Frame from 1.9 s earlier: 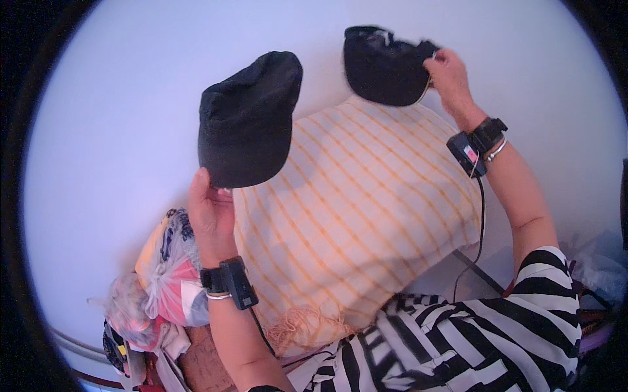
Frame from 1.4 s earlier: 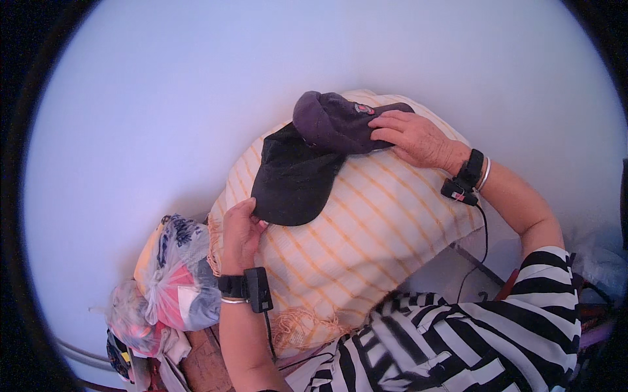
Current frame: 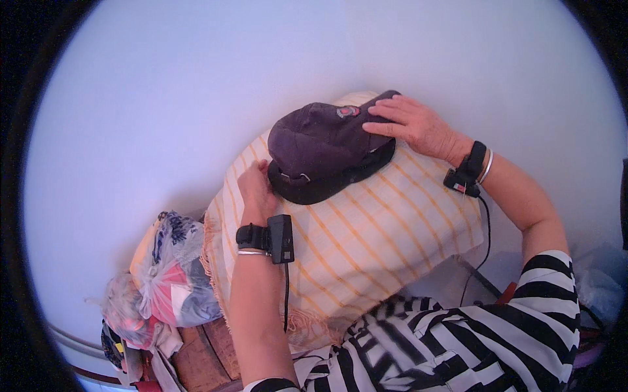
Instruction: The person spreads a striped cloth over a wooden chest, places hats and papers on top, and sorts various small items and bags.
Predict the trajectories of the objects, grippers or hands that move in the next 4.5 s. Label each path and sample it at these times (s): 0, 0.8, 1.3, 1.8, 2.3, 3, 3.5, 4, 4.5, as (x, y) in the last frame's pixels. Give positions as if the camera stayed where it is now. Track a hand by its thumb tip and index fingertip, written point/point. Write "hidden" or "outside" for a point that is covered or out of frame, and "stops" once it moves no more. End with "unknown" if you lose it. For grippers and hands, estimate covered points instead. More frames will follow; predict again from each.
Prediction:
black cap: (312, 187) (344, 184) (308, 178) stops
purple cap with badge: (324, 139) (343, 129) (356, 118) (347, 136) stops
papers in clear plastic sleeve: hidden (168, 382) (168, 382) (168, 382) (172, 378) (132, 376) (154, 200) (271, 208) (266, 213)
left hand: (261, 158)/(268, 157) (338, 179)/(309, 137) (251, 283)/(223, 253) (191, 386)/(172, 379) outside/(175, 390) outside (154, 246)/(152, 235) (292, 216)/(278, 187) (273, 216)/(261, 191)
right hand: (397, 128)/(370, 125) (415, 126)/(393, 113) (398, 142)/(381, 123) (342, 264)/(317, 242) (323, 292)/(304, 280) (323, 295)/(308, 286) (321, 302)/(308, 290) (320, 307)/(307, 295) (378, 316)/(371, 312)

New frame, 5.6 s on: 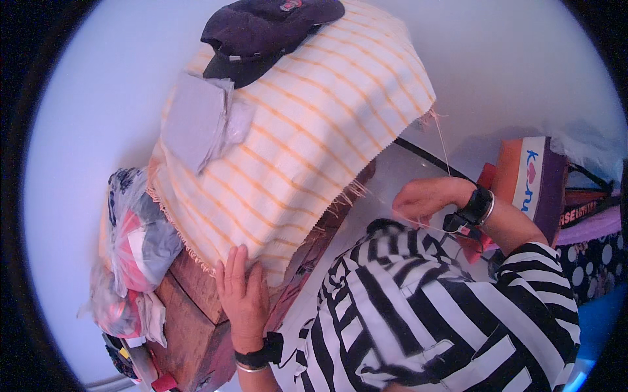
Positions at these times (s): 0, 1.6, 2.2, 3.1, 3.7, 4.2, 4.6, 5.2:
orange-striped fringed cloth: (294, 147) (285, 118) (268, 101) (258, 89) (248, 91) (266, 98) (267, 103) (267, 107)
red paper sheet: hidden (232, 227) (245, 200) (211, 171) (208, 167) (245, 181) (247, 194) (249, 196)
left hand: (263, 280)/(260, 267) (149, 201)/(150, 193) (230, 238)/(224, 225) (172, 191)/(172, 182) (167, 194)/(170, 187) (206, 223)/(210, 218) (227, 238)/(226, 232) (237, 241)/(235, 232)
right hand: (398, 218)/(401, 225) (311, 194)/(289, 191) (283, 140)/(246, 135) (276, 121)/(254, 112) (268, 107)/(257, 100) (283, 104)/(275, 97) (289, 105)/(278, 99) (277, 88)/(274, 84)

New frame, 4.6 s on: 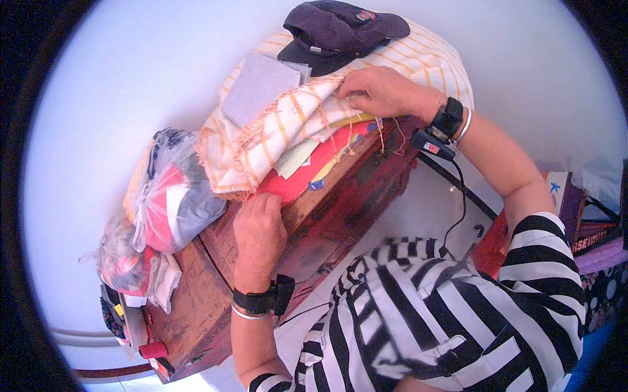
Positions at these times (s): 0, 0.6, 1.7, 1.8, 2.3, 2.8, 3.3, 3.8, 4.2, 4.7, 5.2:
orange-striped fringed cloth: (324, 101) (326, 103) (354, 125) stops
knotted plastic bag of red, yellow and gray clothes: (172, 192) (172, 192) (172, 192) (172, 192) (172, 192) (179, 187) (161, 187) (118, 163) (196, 156) (189, 163) (194, 166)
left hand: (273, 210)/(275, 204) (283, 214)/(283, 205) (292, 297)/(292, 291) (294, 303)/(294, 297) (208, 307)/(201, 299) (155, 197)/(141, 191) (94, 166)/(96, 168) (47, 162)/(51, 161) (142, 153)/(135, 156) (192, 168)/(162, 164) (267, 295)/(233, 281)
right hand: (355, 102)/(345, 96) (350, 85)/(347, 81) (378, 250)/(372, 242) (371, 257)/(366, 250) (252, 167)/(236, 150) (278, 159)/(260, 130) (276, 158)/(259, 130) (277, 160)/(259, 132) (280, 160)/(261, 134) (284, 151)/(262, 128) (288, 140)/(266, 123)

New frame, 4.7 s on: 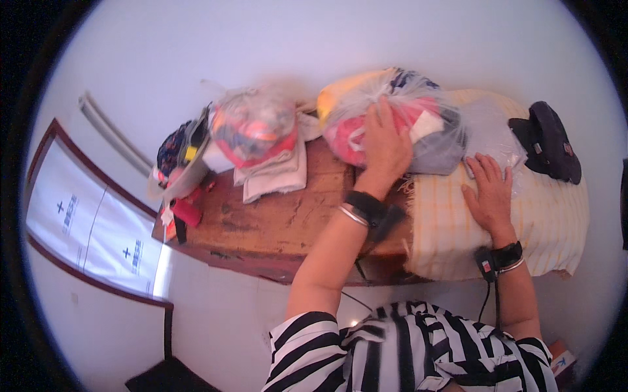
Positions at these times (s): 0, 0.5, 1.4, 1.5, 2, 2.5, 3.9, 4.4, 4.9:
left hand: (404, 130)/(383, 101) (365, 272)/(356, 239) (334, 363)/(333, 367) (332, 352)/(333, 358) (333, 350)/(333, 351) (353, 387)/(354, 389) outside outside (300, 383)/(291, 384)
right hand: (470, 188)/(473, 160) (476, 184)/(475, 158) (477, 186)/(479, 161) (476, 186)/(478, 162) (480, 177)/(479, 161) (477, 163)/(475, 146) (324, 339)/(327, 337) (329, 345)/(330, 340) (343, 354)/(338, 345)

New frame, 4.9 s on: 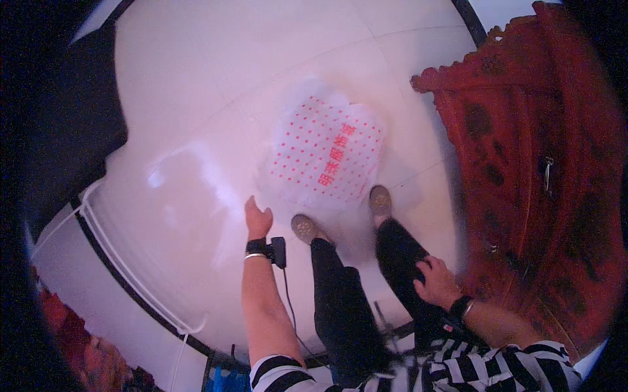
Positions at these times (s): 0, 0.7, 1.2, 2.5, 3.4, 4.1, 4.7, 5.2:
red-dotted plastic bag: (327, 149) (320, 152) (320, 162) (323, 148) (353, 186) (386, 188) (410, 176) (416, 167)
left hand: (267, 209)/(250, 196) (299, 213)/(299, 209) (343, 267)/(342, 264) (272, 287)/(268, 289) (244, 265)/(239, 264) (290, 201)/(282, 194) (345, 151)/(341, 149) (355, 94)/(353, 94)
right hand: (418, 283)/(421, 263) (403, 290)/(405, 274) (398, 210)/(393, 206) (415, 105)/(417, 107) (433, 194)/(432, 197) (440, 233)/(440, 237) (447, 244)/(448, 238) (457, 243)/(456, 237)

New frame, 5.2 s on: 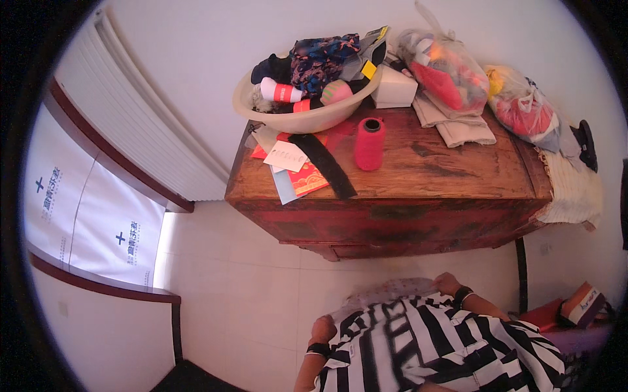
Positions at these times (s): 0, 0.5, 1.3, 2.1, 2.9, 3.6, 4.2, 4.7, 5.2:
red-dotted plastic bag: (385, 294) (387, 294) (407, 265) (434, 238) (430, 238) (433, 237) (434, 236) (433, 234) (428, 238)
white card with a row of dark ovals: (286, 156) (286, 156) (286, 156) (286, 162) (273, 165) (260, 156) (365, 255) (391, 254) hidden
left hand: (331, 323)/(331, 322) (328, 316)/(331, 310) (241, 232)/(239, 223) (288, 177)/(276, 144) (264, 165)/(261, 157) (243, 158)/(248, 157) (339, 255)/(341, 250) (368, 274)/(370, 258) (302, 204)/(299, 185)
right hand: (436, 288)/(432, 287) (438, 295)/(441, 290) (452, 260)/(450, 253) (494, 185)/(490, 177) (492, 183)/(490, 176) (488, 180)/(489, 173) (484, 176)/(487, 170) (487, 179)/(488, 171) (488, 179)/(488, 173)

